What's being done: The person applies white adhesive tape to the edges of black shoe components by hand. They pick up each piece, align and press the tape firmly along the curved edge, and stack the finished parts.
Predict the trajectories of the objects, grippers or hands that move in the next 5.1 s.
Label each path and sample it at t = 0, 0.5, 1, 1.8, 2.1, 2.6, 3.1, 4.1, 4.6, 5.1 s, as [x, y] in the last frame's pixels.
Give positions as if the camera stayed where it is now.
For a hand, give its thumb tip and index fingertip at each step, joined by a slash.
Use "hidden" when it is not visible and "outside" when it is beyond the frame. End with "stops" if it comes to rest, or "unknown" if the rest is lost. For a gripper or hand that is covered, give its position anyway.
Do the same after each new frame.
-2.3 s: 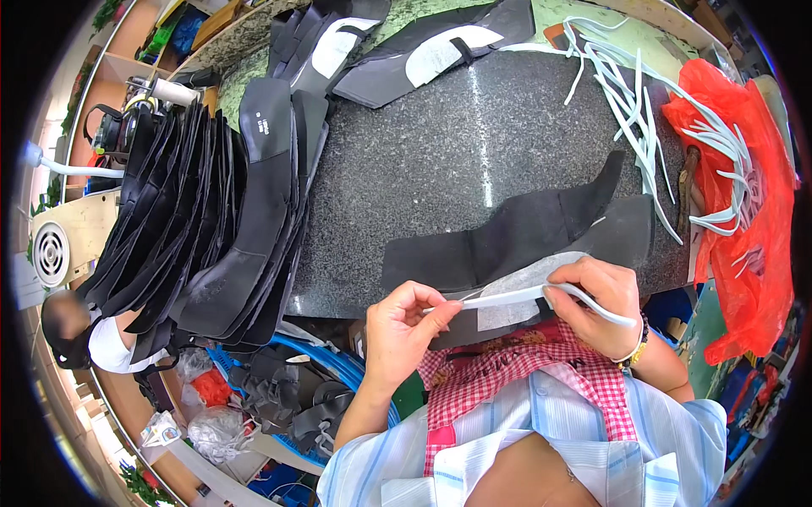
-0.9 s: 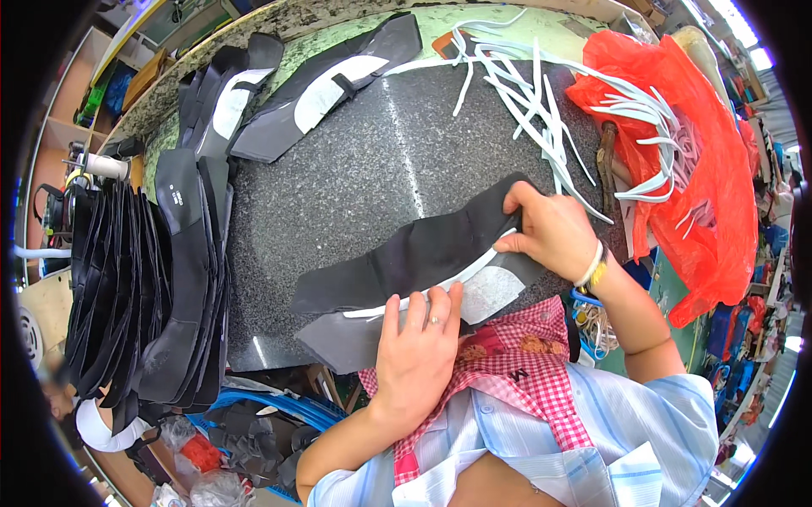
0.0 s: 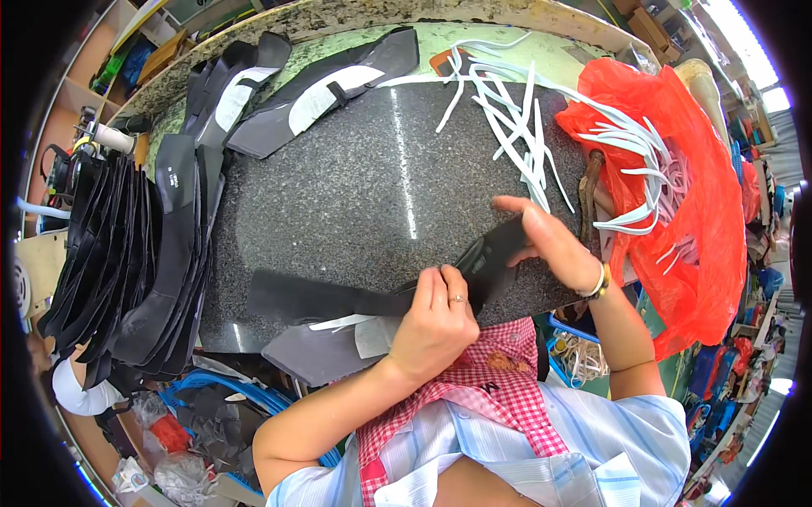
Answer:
black shoe piece with white patch: [400, 308] [386, 310] [396, 303] [373, 307] [375, 312] [393, 313] [404, 309] [378, 306] [155, 264] [155, 264]
black shoe piece with white patch: [322, 94] [322, 94] [322, 94] [322, 94] [322, 94] [322, 94] [322, 94] [322, 94] [330, 88] [391, 214]
white adhesive strip: [421, 79] [421, 79] [421, 79] [421, 79] [421, 79] [421, 79] [421, 79] [421, 79] [439, 79] [505, 98]
left hand: [449, 301]/[451, 274] [452, 303]/[451, 279] [367, 345]/[368, 318] [327, 337]/[326, 308] [327, 338]/[323, 315] [304, 311]/[294, 322] [298, 315]/[295, 307] [358, 333]/[365, 319] [312, 135]/[305, 96] [367, 253]/[378, 225]
right hand: [515, 227]/[497, 210] [488, 303]/[451, 250] [416, 328]/[389, 302] [377, 306]/[362, 286] [370, 313]/[355, 289] [389, 353]/[359, 329] [377, 356]/[332, 325] [506, 273]/[493, 234] [444, 95]/[455, 101] [504, 108]/[502, 96]

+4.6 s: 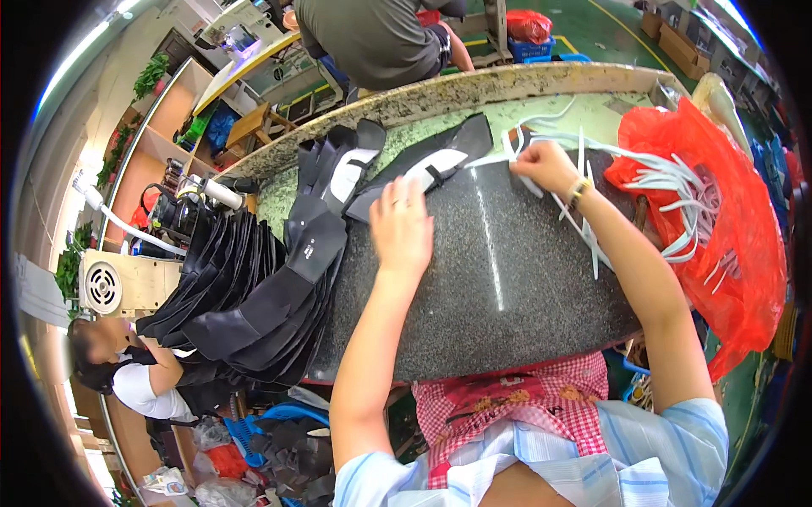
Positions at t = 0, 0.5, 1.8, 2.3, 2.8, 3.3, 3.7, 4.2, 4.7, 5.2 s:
black shoe piece with white patch: [421, 171] [480, 270] [478, 331] [475, 327] [480, 326] [483, 322] [468, 347] [463, 348] [465, 346] [480, 344]
white adhesive strip: [505, 157] [558, 165] [484, 339] [480, 340] [488, 334] [515, 319] [436, 354] [435, 352] [428, 342] hidden
left hand: [414, 210]/[406, 180] [463, 299]/[471, 276] [427, 368]/[426, 364] [493, 374]/[486, 352] [497, 369]/[502, 336] [512, 321]/[498, 274] [519, 344]/[526, 318] [520, 349]/[524, 326] [448, 380]/[450, 352] [428, 361]/[415, 349]
right hand: [511, 170]/[521, 174] [558, 174]/[556, 163] [504, 337]/[502, 328] [503, 333]/[507, 324] [538, 305]/[540, 289] [560, 329]/[550, 301] [574, 294]/[560, 283] [554, 347]/[527, 300] [486, 354]/[466, 327] [479, 378]/[456, 358]

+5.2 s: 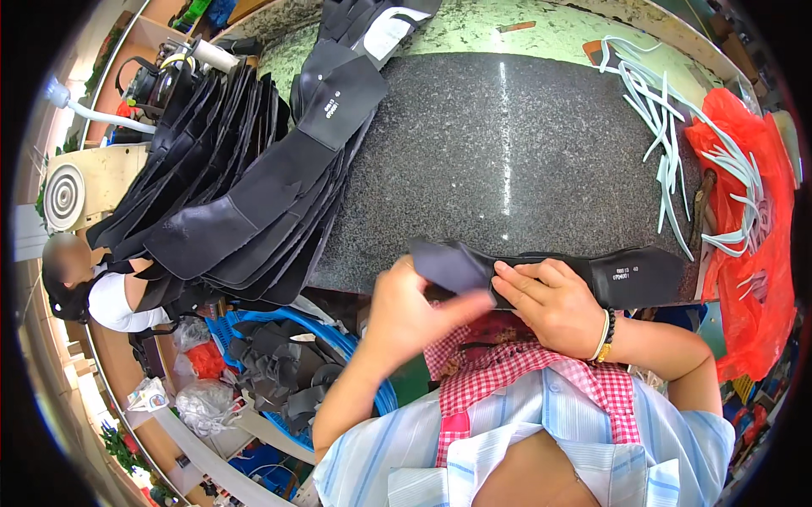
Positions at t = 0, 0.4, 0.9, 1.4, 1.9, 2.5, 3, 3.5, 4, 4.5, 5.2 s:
black shoe piece with white patch: [539, 273] [533, 278] [530, 281] [521, 268] [332, 141] stops
black shoe piece with white patch: [386, 34] [386, 34] [386, 34] [386, 34] [377, 21] [430, 2] [563, 64] [592, 200] [564, 232] [562, 259] [566, 263]
stack of black shoe pieces: [349, 25] [349, 25] [349, 25] [349, 25] [339, 18] outside [521, 28] [522, 43] stops
white adhesive strip: hidden hidden hidden hidden [652, 183] [653, 191] [658, 181] [689, 178] [702, 222] [667, 342] [527, 282]
left hand: [466, 281]/[449, 261] [429, 245]/[414, 255] [466, 297]/[470, 268] [486, 286]/[502, 266] [405, 54]/[363, 20] [400, 2]/outside [553, 92]/[552, 42] [544, 215]/[571, 185] [548, 265]/[562, 241] [543, 320]/[564, 284] [483, 267]/[493, 268]
right hand: [519, 311]/[501, 283] [508, 339]/[485, 289] [559, 322]/[540, 291] [618, 245]/[627, 215] [671, 166]/[666, 160] [652, 178]/[649, 169] [652, 172]/[647, 167] [690, 162]/[681, 155] [730, 204]/[702, 204] [680, 337]/[641, 364] [519, 311]/[508, 298]

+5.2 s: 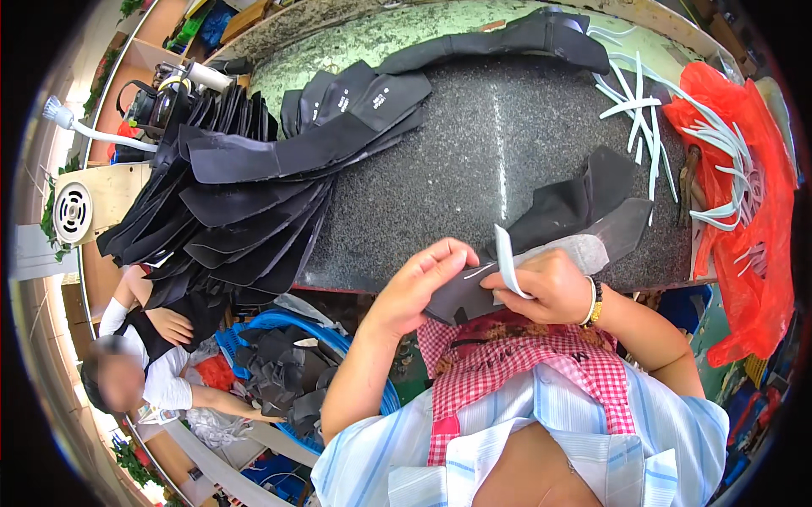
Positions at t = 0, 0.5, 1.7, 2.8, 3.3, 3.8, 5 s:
black shoe piece with white patch: [546, 247] [542, 253] [550, 251] [547, 233] [557, 229] [545, 241] [539, 238]
white adhesive strip: [510, 269] [512, 318] [519, 324] [610, 260] [589, 261] [543, 248] [530, 246]
left hand: [463, 254]/[475, 256] [478, 272]/[481, 244] [466, 212]/[473, 215] [536, 296]/[550, 262] [520, 269]/[519, 239] [465, 257]/[463, 256] [556, 294]/[564, 242]
right hand: [504, 297]/[493, 285] [510, 313]/[491, 294] [510, 323]/[503, 308] [622, 227]/[587, 241] [598, 248]/[573, 247] [556, 248]/[561, 239] [602, 228]/[621, 200]

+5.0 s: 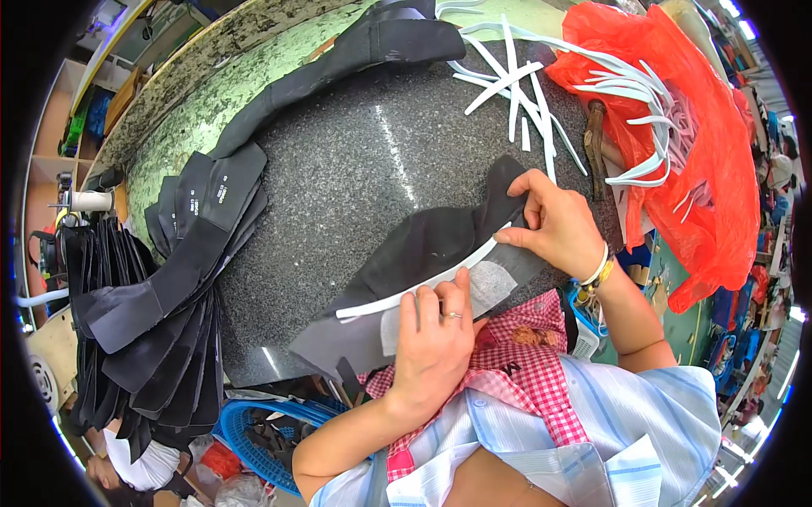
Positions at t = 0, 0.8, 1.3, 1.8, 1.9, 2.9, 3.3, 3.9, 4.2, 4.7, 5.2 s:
black shoe piece with white patch: [431, 276] [425, 301] [427, 304] [421, 292] [420, 297] [415, 322] [421, 319] [414, 319] [425, 317] [430, 323] [416, 317]
white adhesive strip: [425, 286] [375, 317] [369, 327] [358, 300] [349, 307] hidden hidden hidden hidden hidden hidden
left hand: [472, 322]/[460, 273] [479, 274]/[478, 257] [483, 282]/[479, 265] [397, 337]/[395, 302] [403, 337]/[399, 307] [314, 315]/[301, 328] [312, 310]/[301, 319] [414, 350]/[424, 320] [430, 347]/[430, 320] [419, 302]/[408, 300] [440, 343]/[438, 322]
right hand: [502, 237]/[517, 198] [540, 235]/[523, 228] [524, 281]/[485, 256] [458, 314]/[431, 280] [441, 318]/[415, 290] [423, 352]/[397, 334] [412, 354]/[352, 322] [471, 344]/[442, 315] [466, 346]/[443, 307] [459, 308]/[450, 292] [495, 341]/[467, 328]

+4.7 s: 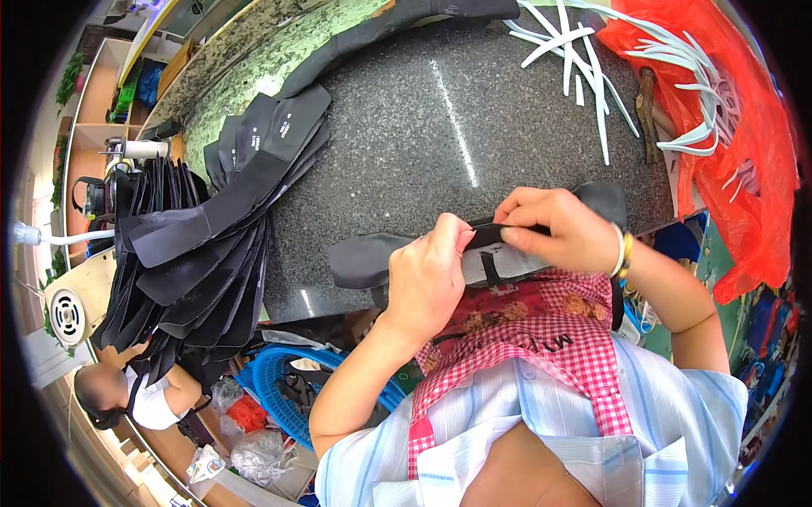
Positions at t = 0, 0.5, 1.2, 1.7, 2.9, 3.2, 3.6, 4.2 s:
black shoe piece with white patch: [482, 248] [468, 249] [475, 250] [475, 251] [193, 181] [205, 197] stops
stack of black shoe pieces: [381, 25] [381, 25] [381, 25] [381, 25] [381, 25] [387, 3] [290, 46] [299, 105]
black shoe piece with white patch: hidden hidden hidden hidden hidden hidden [451, 32] [516, 155]
left hand: [472, 240]/[461, 237] [488, 289]/[489, 265] [490, 283]/[491, 259] [488, 292]/[492, 270] [280, 170]/[259, 150] [367, 18]/[362, 15] [274, 57]/[278, 56] [469, 221]/[461, 202]
right hand: [512, 249]/[503, 234] [544, 294]/[517, 275] [532, 268]/[527, 255] [542, 275]/[510, 254] [573, 175]/[566, 155] [479, 125]/[464, 73] [434, 12]/[442, 5] [523, 142]/[504, 136]

